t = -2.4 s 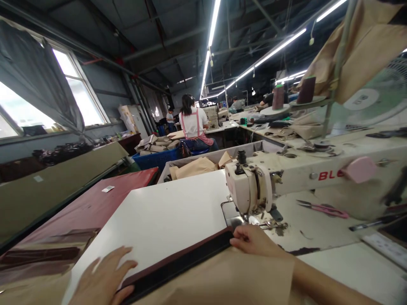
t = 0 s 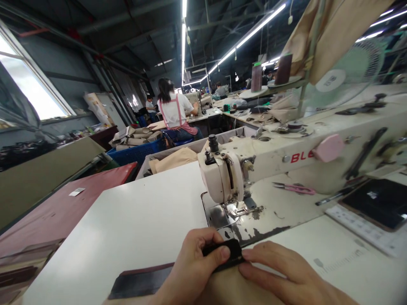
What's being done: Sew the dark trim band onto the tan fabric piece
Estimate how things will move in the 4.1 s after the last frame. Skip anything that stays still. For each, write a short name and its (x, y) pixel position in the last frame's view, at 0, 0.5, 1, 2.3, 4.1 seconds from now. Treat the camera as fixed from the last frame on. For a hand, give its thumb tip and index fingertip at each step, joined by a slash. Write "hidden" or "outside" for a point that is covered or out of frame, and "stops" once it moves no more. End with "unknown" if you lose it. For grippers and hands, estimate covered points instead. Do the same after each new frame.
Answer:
tan fabric piece with dark trim band: (203, 290) (204, 260) (202, 255) (191, 273) (178, 243)
left hand: (229, 248)/(223, 258) (223, 221)/(223, 223) (222, 216)/(223, 216) (196, 247)/(200, 222) (215, 216)/(218, 206)
right hand: (263, 278)/(241, 263) (240, 232)/(231, 238) (239, 224)/(232, 232) (258, 287)/(248, 264) (253, 253)/(238, 260)

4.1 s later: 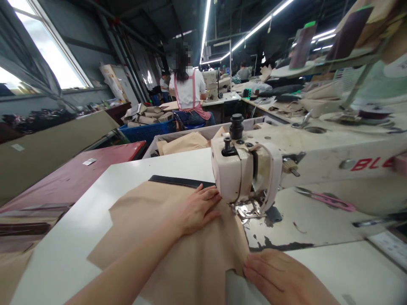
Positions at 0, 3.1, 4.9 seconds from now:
tan fabric piece with dark trim band: (175, 237) (212, 261) (202, 253)
left hand: (220, 214)/(224, 202) (259, 243)/(260, 251) (190, 259)/(192, 225)
right hand: (268, 280)/(243, 274) (264, 274)/(276, 289) unknown

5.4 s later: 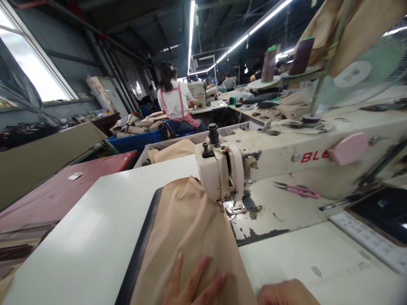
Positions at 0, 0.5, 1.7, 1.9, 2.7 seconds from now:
tan fabric piece with dark trim band: (186, 242) (178, 236) (167, 241) (179, 256) (184, 246)

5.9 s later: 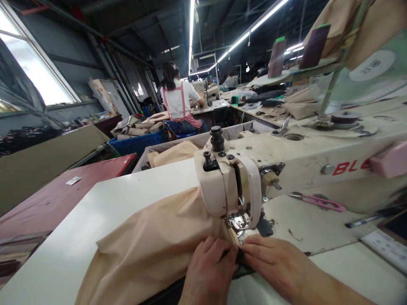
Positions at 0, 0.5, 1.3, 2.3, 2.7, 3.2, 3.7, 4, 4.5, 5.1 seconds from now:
tan fabric piece with dark trim band: (156, 250) (160, 232) (162, 224) (164, 222) (163, 222) (161, 222) (162, 223) (161, 222) (159, 223) (156, 227)
left hand: (236, 260)/(239, 252) (226, 245)/(234, 238) (228, 243)/(237, 239) (229, 239)/(237, 239) (230, 239)/(237, 240) (232, 243)/(236, 240) (229, 242)/(236, 239) (229, 241)/(237, 241) (225, 222)/(227, 233) (219, 222)/(226, 228)
right hand: (254, 263)/(237, 261) (251, 248)/(231, 245) (252, 250)/(235, 251) (253, 251)/(232, 246) (252, 250)/(229, 242) (258, 254)/(236, 240) (259, 252)/(235, 236) (259, 253)/(236, 240) (258, 253)/(233, 235) (254, 251)/(235, 238)

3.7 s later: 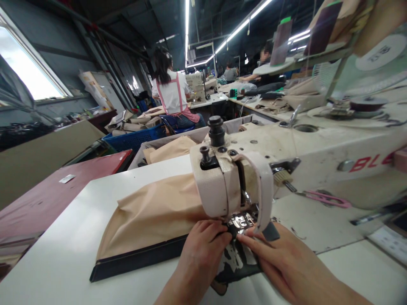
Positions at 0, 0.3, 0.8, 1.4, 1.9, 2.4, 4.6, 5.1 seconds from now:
tan fabric piece with dark trim band: (157, 224) (157, 223) (154, 223) (151, 228) (146, 241) outside outside (164, 297)
left hand: (230, 243)/(237, 239) (230, 241)/(238, 241) (225, 222)/(227, 232) (219, 221)/(225, 227) (195, 236)/(203, 225) outside/(198, 294) outside (226, 241)/(225, 250)

